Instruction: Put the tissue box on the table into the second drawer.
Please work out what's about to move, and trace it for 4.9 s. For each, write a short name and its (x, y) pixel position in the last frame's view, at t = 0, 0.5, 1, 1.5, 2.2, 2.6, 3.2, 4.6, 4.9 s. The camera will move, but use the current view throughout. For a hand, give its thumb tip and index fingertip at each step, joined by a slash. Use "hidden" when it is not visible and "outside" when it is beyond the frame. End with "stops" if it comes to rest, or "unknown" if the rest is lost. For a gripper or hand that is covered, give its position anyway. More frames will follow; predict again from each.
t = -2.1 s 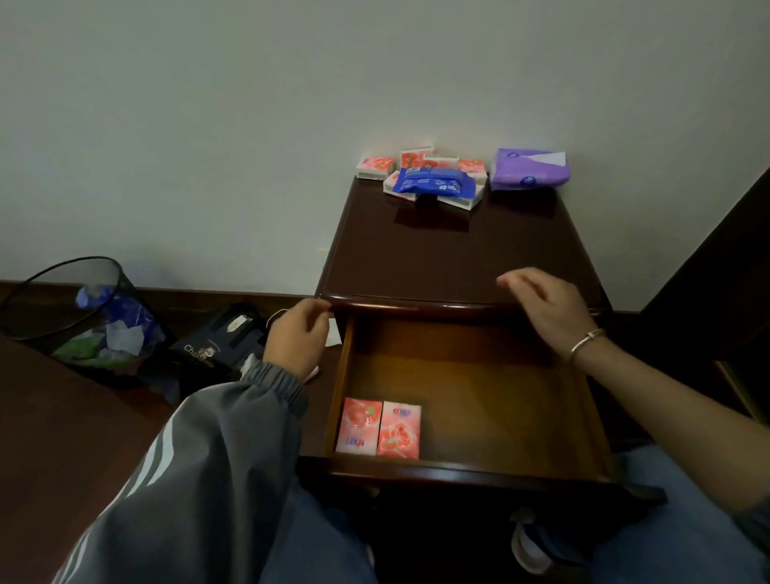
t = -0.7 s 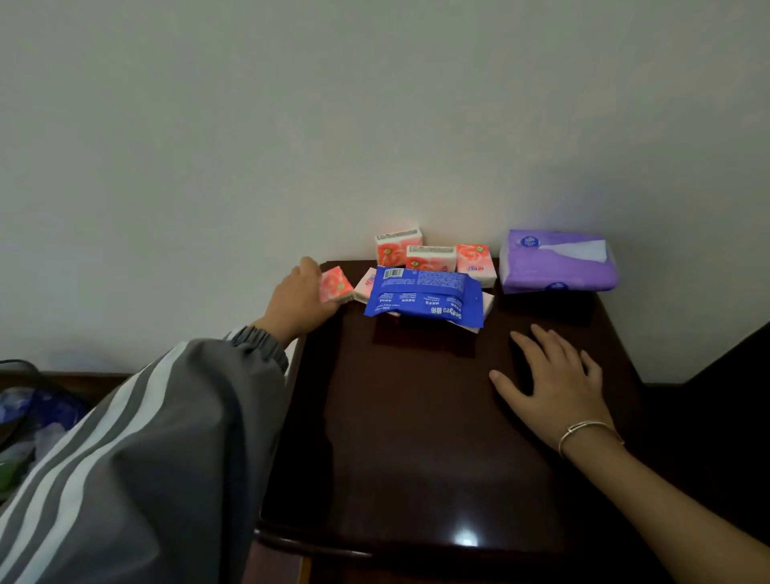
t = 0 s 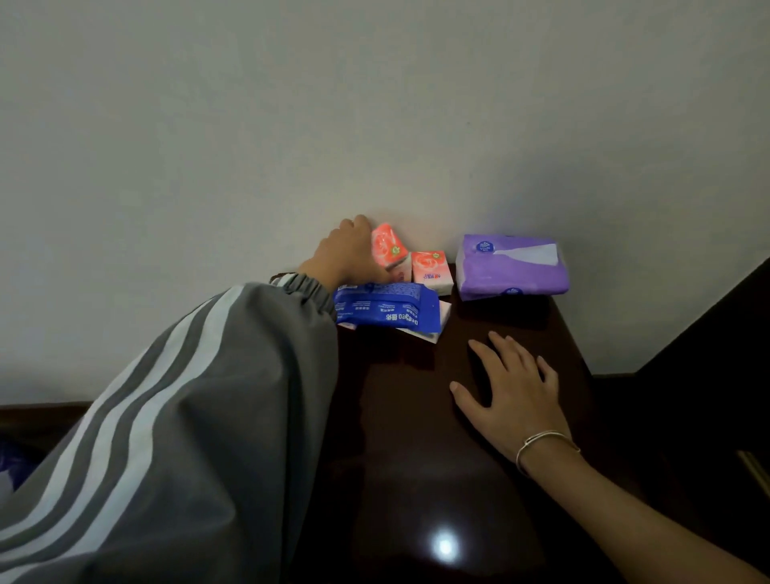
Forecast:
pink pocket tissue pack: (386, 244) (339, 222) (219, 359) (216, 386) (211, 386) (211, 385) (196, 470) outside outside
pink pocket tissue pack: (361, 243) (372, 227) (281, 336) (275, 346) (267, 343) (265, 343) (269, 408) outside outside
pink pocket tissue pack: (356, 304) (322, 346) (280, 395) (288, 403) (284, 399) (283, 398) (288, 490) outside outside
pink pocket tissue pack: (322, 307) (322, 307) (322, 307) (322, 307) (322, 307) (323, 309) (500, 548) outside outside
blue wet wipes pack: (387, 307) (387, 307) (373, 309) (433, 337) (488, 408) stops
left hand: (399, 279)/(370, 231) (363, 245)/(324, 221) (271, 352)/(227, 356) (275, 361)/(219, 369) (268, 358)/(216, 369) (265, 361)/(214, 373) (268, 447)/(234, 432) outside outside
right hand: (454, 382)/(471, 338) (455, 381)/(471, 339) (392, 343)/(393, 286) (458, 351)/(436, 329) (355, 314)/(360, 276) (326, 326)/(334, 288) (476, 561)/(488, 467) outside outside

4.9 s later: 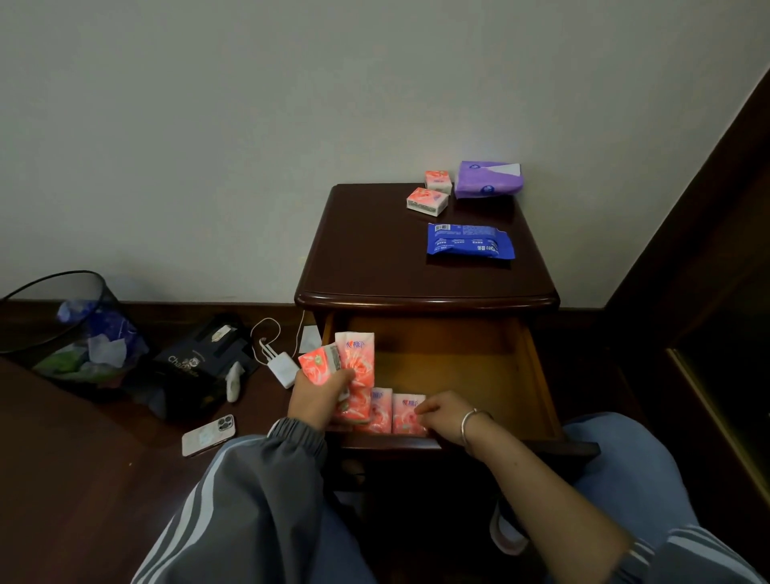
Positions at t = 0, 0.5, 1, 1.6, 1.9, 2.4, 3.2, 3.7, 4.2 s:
pink pocket tissue pack: (320, 364) (328, 365) (318, 364) (333, 349) (309, 330) (337, 351) (349, 357) stops
pink pocket tissue pack: (356, 358) (366, 361) (419, 406) (432, 412) stops
pink pocket tissue pack: (354, 405) (360, 411) (356, 393) (369, 381) (374, 362) (353, 374) hidden hidden hidden
left hand: (353, 371)/(340, 364) (362, 376)/(351, 368) (353, 375)/(343, 370) (365, 356)/(362, 360) (327, 317)/(293, 333) (332, 345)/(326, 342) (321, 357)/(323, 364) (320, 276)/(325, 273) (411, 210)/(416, 185)
right hand: (418, 416)/(410, 413) (407, 373)/(410, 377) (424, 402)/(421, 396) (374, 368)/(378, 356) (381, 353)/(394, 341) (350, 319)/(346, 332) (366, 323)/(371, 344) (495, 255)/(500, 242) (484, 238)/(499, 227)

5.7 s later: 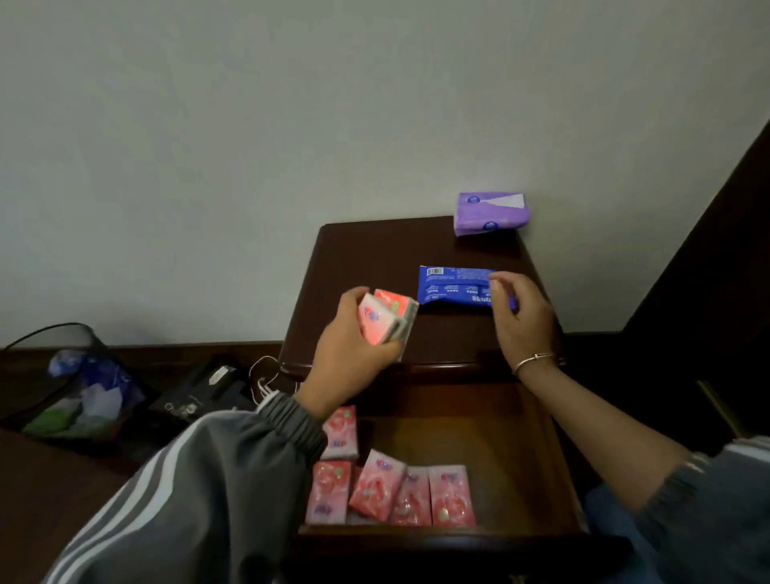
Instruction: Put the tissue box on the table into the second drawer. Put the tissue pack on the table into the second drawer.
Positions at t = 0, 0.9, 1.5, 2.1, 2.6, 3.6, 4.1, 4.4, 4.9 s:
pink pocket tissue pack: (451, 495) (451, 495) (451, 495) (451, 495) (451, 495) (451, 492) (409, 487) stops
pink pocket tissue pack: (378, 319) (464, 436) (377, 428) (373, 428) stops
pink pocket tissue pack: (401, 309) (480, 453) hidden hidden hidden hidden hidden hidden hidden
left hand: (402, 338)/(372, 288) (382, 479)/(386, 463) (333, 439)/(316, 393) (336, 439)/(313, 397) (336, 440)/(311, 397) (334, 440)/(314, 400) (331, 441)/(315, 402) (331, 442)/(315, 401) (320, 395)/(321, 379)
right hand: (495, 282)/(488, 283) (482, 421)/(485, 404) (387, 408)/(387, 389) (368, 428)/(382, 390) (380, 430)/(380, 396) (456, 500)/(449, 463) (410, 480)/(408, 461) (404, 459)/(429, 441) (511, 360)/(510, 346)

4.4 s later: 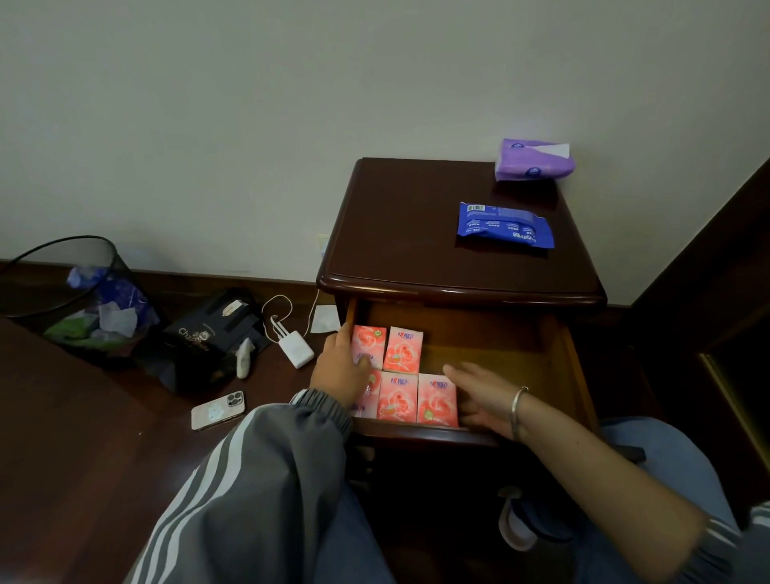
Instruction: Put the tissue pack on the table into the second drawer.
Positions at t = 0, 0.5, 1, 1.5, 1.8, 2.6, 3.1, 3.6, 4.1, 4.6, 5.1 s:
blue wet wipes pack: (505, 225) (505, 225) (510, 226) (428, 196) (411, 185) (418, 253) (410, 327) (422, 358) (456, 354) (487, 357) (451, 336)
purple soft tissue pack: (534, 159) (534, 159) (534, 159) (534, 159) (525, 163) (528, 353) (505, 371) (505, 375) (523, 376) stops
left hand: (366, 350)/(351, 315) (366, 298)/(368, 285) (502, 219)/(484, 193) (427, 202)/(400, 207) (403, 186)/(393, 197) (406, 254)/(407, 264) (400, 325)/(394, 333) (409, 351)/(404, 362) (435, 358)/(436, 362) (357, 341)/(351, 340) (350, 359)/(346, 352)
right hand: (436, 369)/(455, 363) (552, 284)/(551, 274) (549, 277)/(559, 256) (536, 190)/(545, 169) (530, 180)/(526, 170) (576, 371)/(548, 357) (532, 383)/(520, 371) (499, 395)/(486, 384) (488, 371)/(482, 381) (498, 371)/(502, 368) (475, 358)/(474, 345)

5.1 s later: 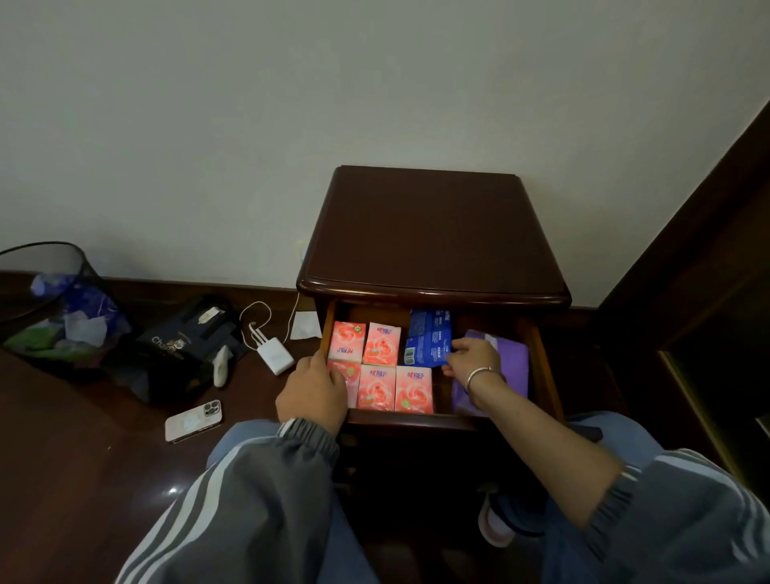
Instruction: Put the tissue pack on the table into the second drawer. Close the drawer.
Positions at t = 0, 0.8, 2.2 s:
dark wooden drawer: (436, 370) (434, 373) (435, 314)
dark wooden drawer: hidden (432, 470) (439, 404)
left hand: (330, 361)/(326, 355) (350, 437)/(340, 337) (374, 424)/(376, 467)
right hand: (452, 358)/(450, 346) (521, 446)/(527, 360) (500, 438)/(482, 454)

